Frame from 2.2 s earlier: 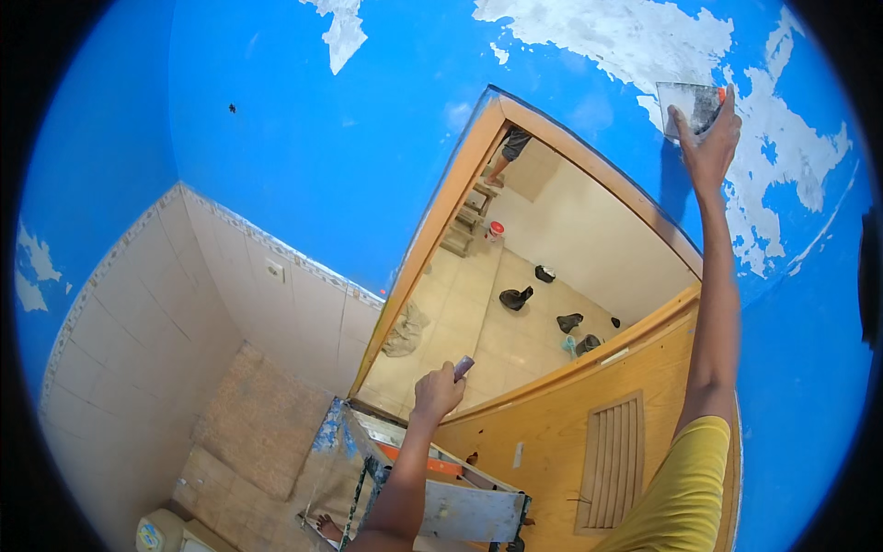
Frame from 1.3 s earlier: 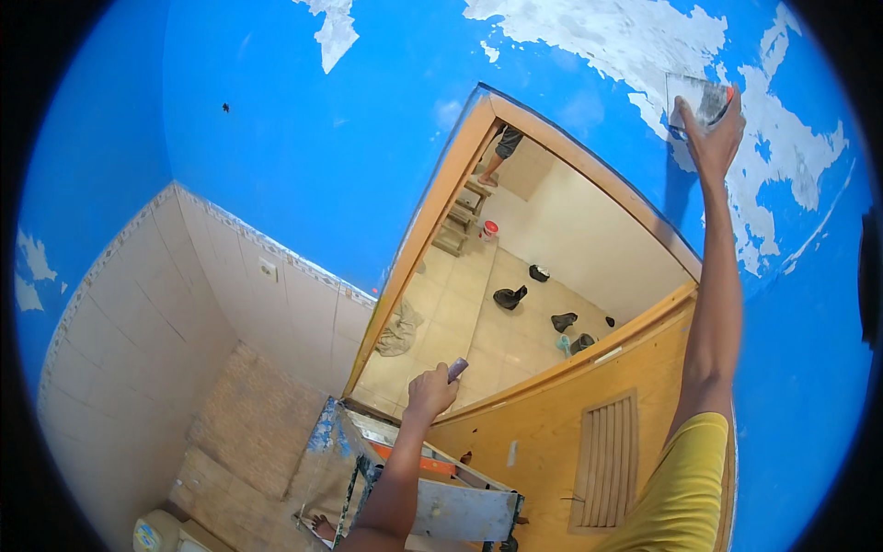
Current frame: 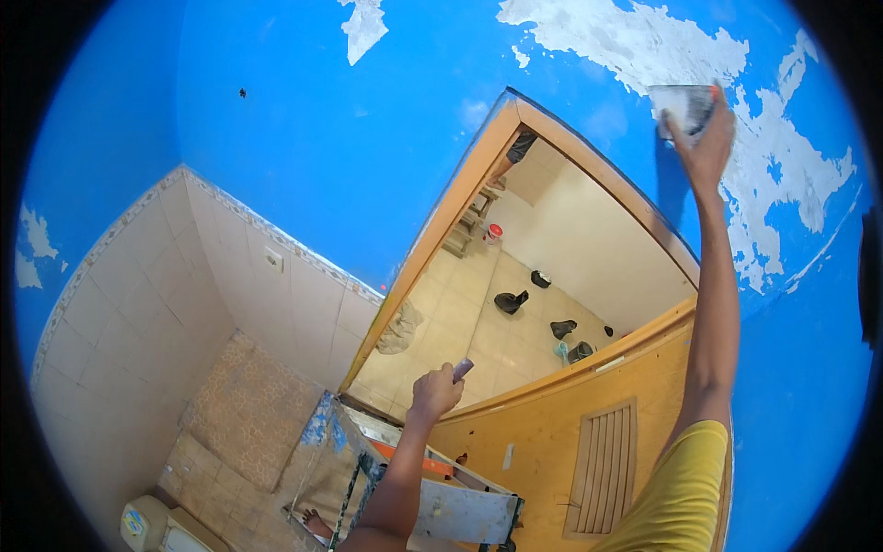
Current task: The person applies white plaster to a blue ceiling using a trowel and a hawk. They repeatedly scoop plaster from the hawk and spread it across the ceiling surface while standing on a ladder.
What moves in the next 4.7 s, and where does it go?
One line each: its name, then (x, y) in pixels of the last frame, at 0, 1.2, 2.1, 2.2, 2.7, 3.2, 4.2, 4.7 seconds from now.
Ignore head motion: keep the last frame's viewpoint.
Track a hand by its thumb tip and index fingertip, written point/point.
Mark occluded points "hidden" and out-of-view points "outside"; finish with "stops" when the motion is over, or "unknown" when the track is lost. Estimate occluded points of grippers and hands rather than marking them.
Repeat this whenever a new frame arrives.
wide metal scraper with orange grip: (682, 110) (636, 63) (541, 59) (551, 46) (557, 50) (551, 54) stops
right hand: (668, 112)/(712, 82) (625, 66)/(664, 28) (539, 72)/(562, 18) (549, 61)/(575, 10) (554, 60)/(580, 9) (546, 66)/(570, 13) (549, 66)/(570, 14) (551, 70)/(575, 19)

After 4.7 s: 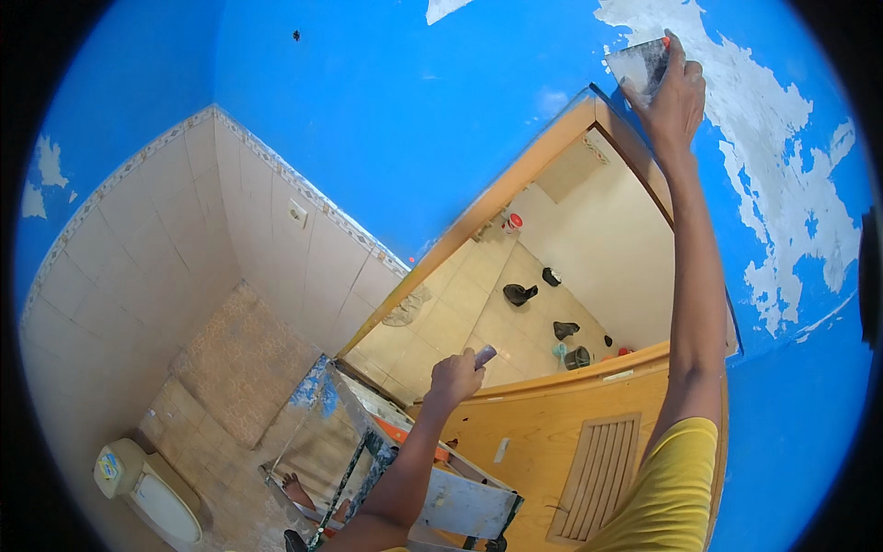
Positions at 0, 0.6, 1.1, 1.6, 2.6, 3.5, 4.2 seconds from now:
wide metal scraper with orange grip: (639, 68) (621, 106) (626, 61) (638, 70) (650, 38) (661, 45) (648, 43)
right hand: (633, 78)/(668, 37) (621, 128)/(604, 87) (614, 91)/(606, 44) (645, 95)/(622, 54) (669, 63)/(641, 34) (677, 73)/(649, 37) (662, 65)/(638, 33)

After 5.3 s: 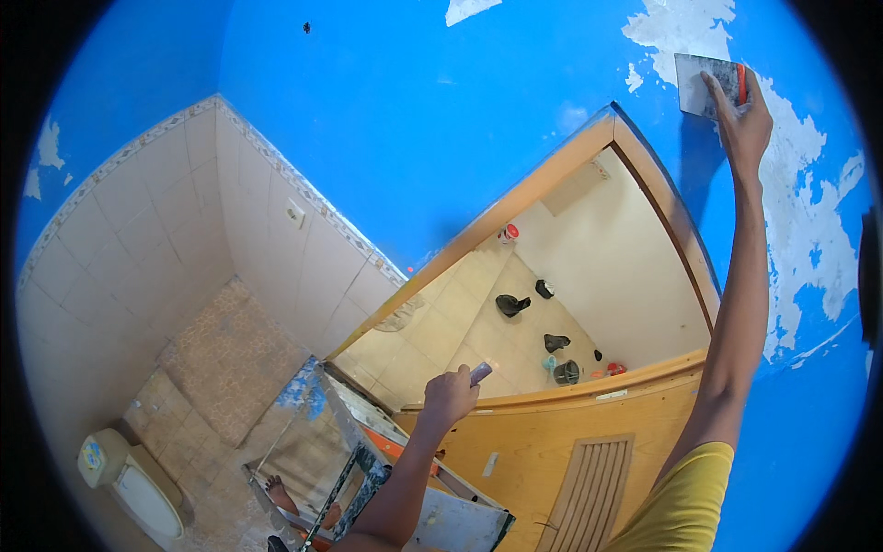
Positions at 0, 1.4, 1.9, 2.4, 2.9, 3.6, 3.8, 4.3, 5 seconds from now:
wide metal scraper with orange grip: (709, 86) (683, 51) (682, 49) (680, 51) (671, 48) (645, 45) (674, 52) (675, 45) (662, 52)
right hand: (713, 75)/(738, 67) (670, 41)/(697, 3) (671, 43)/(703, 9) (661, 37)/(694, 5) (653, 36)/(693, 11) (628, 38)/(668, 13) (647, 35)/(696, 25) (654, 30)/(702, 27) (653, 42)/(690, 21)

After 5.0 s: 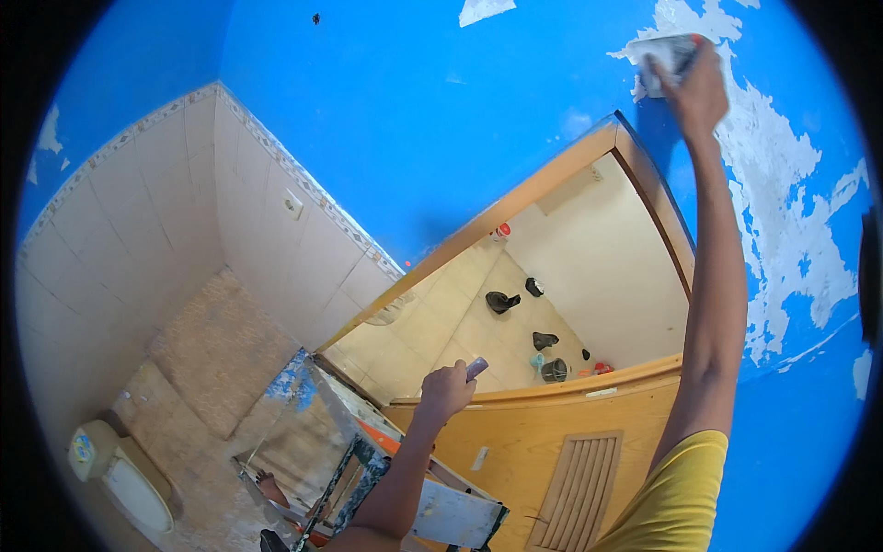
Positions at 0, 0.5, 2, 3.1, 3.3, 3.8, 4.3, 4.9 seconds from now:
wide metal scraper with orange grip: (666, 63) (673, 52) (649, 63) (462, 371) (464, 365) (459, 364) (462, 363) (468, 355)
putty knife with purple-gray handle: (475, 368) (475, 368) (476, 368) (445, 331) (448, 333) (442, 362) (423, 382) (412, 403)
left hand: (472, 382)/(458, 376) (472, 381)/(459, 376) (474, 380)/(459, 375) (460, 332)/(446, 329) (465, 335)/(451, 335) (452, 370)/(434, 361) (422, 394)/(410, 384) (420, 418)/(403, 411)
right hand: (658, 53)/(696, 36) (653, 41)/(703, 35) (629, 67)/(664, 37) (459, 367)/(464, 367) (465, 365)/(471, 362) (472, 362)/(477, 362) (476, 363)/(477, 361) (484, 361)/(474, 357)

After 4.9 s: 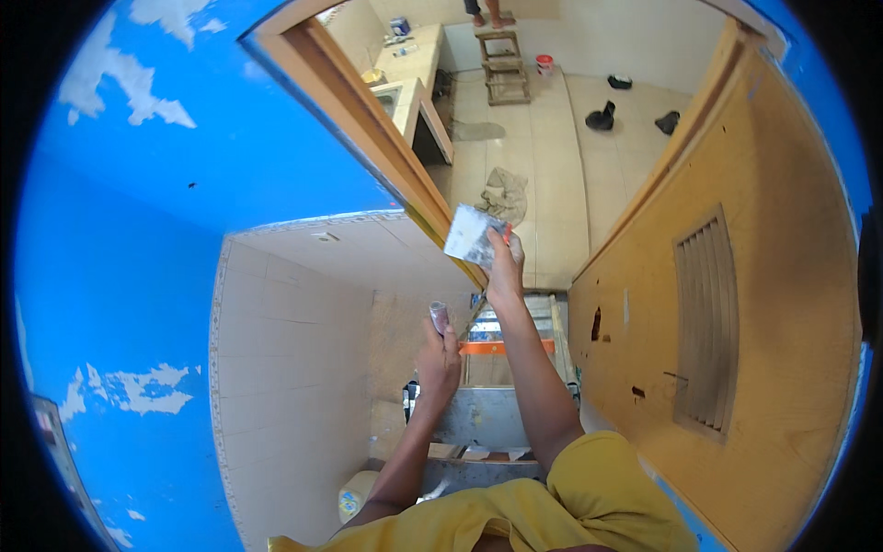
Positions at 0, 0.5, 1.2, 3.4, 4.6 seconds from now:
wide metal scraper with orange grip: (477, 236) (490, 231) (406, 107) hidden (378, 284)
putty knife with purple-gray handle: (440, 319) (419, 252) (470, 234) (467, 245) (450, 276)
left hand: (450, 329)/(442, 328) (431, 254)/(428, 261) (478, 242)/(467, 246) (473, 255)/(464, 259) (454, 286)/(442, 289)
right hand: (491, 232)/(494, 230) (494, 226)/(507, 226) (393, 106)/(423, 71) (233, 77)/(218, 52) (367, 272)/(386, 254)

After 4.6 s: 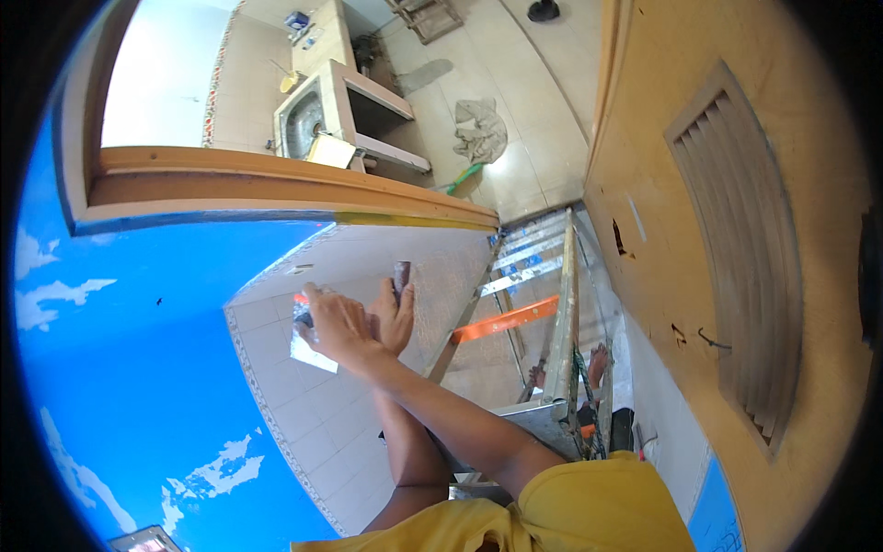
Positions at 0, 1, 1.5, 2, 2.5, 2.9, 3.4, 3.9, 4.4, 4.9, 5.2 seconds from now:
wide metal scraper with orange grip: (317, 333) (322, 325) (346, 269) hidden (56, 224) hidden hidden hidden hidden hidden hidden
putty knife with purple-gray handle: (402, 277) (420, 270) (418, 253) (417, 233) (420, 234) (415, 234) stops
left hand: (409, 288)/(400, 294) (425, 287)/(409, 283) (441, 265)/(431, 258) (425, 246)/(422, 242) stops
right hand: (301, 325)/(313, 297) (309, 315)/(323, 283) (338, 264)/(355, 243) unknown

